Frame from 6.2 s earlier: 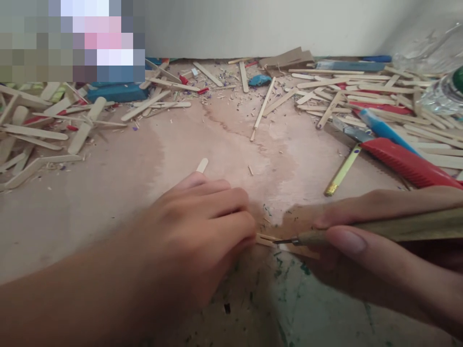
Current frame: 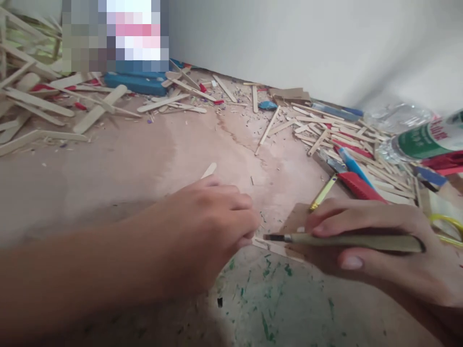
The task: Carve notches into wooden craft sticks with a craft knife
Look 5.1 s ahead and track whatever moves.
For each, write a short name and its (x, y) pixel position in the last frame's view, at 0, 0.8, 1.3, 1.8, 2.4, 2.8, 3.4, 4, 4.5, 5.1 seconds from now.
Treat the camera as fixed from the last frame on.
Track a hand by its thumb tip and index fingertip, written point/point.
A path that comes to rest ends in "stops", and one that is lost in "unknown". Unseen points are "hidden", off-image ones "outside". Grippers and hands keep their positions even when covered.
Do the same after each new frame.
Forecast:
craft knife with olive wooden handle: (347, 241) (349, 242) (327, 256) (321, 246) (316, 247) (317, 247) (328, 245) (339, 241) (336, 241) (336, 237)
left hand: (243, 230)/(238, 251) (249, 231)/(246, 248) (248, 232)/(243, 248) (244, 228)/(241, 249) (244, 228)/(239, 249) (245, 227)/(239, 248) (249, 231)/(246, 249) (249, 233)/(246, 249) (248, 234)/(245, 249) (253, 235)/(263, 241)
right hand: (332, 243)/(311, 235) (323, 264)/(309, 245) (353, 273)/(314, 254) (325, 256)/(299, 237) (326, 262)/(303, 237) (329, 261)/(300, 245) (314, 254)/(293, 241) (320, 249)/(301, 244) (316, 250)/(293, 240) (318, 245)/(295, 238)

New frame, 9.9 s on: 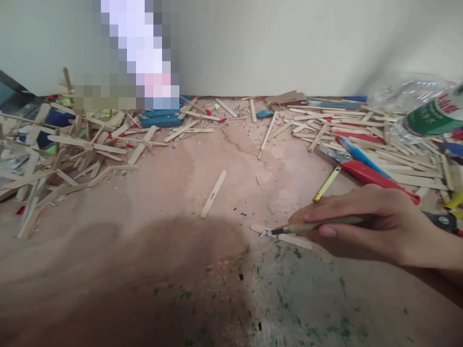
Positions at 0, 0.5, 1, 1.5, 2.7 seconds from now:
wooden craft stick with partly cut slot: (281, 237) (281, 237) (281, 237) (288, 240) (270, 229)
right hand: (315, 232)/(296, 224) (314, 229)/(293, 223) (322, 230)/(301, 230) (320, 234)/(302, 232) (322, 227)/(307, 226)

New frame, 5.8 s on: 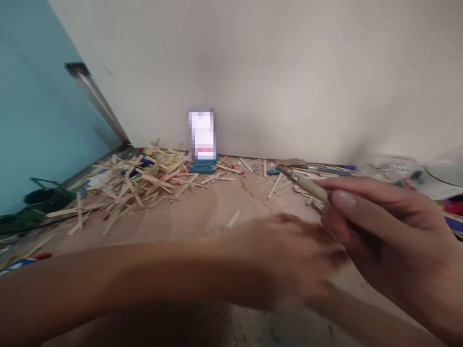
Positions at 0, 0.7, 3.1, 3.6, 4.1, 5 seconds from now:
craft knife with olive wooden handle: (318, 192) (348, 247) (342, 289) (334, 291) (326, 293) (295, 249)
left hand: (331, 293)/(342, 264) (260, 245)/(257, 250) (269, 279)/(269, 290) (266, 277)/(267, 291) (264, 276)/(266, 290) (262, 272)/(260, 279)
right hand: (321, 198)/(317, 189) (353, 251)/(333, 250) (322, 291)/(312, 281) unknown

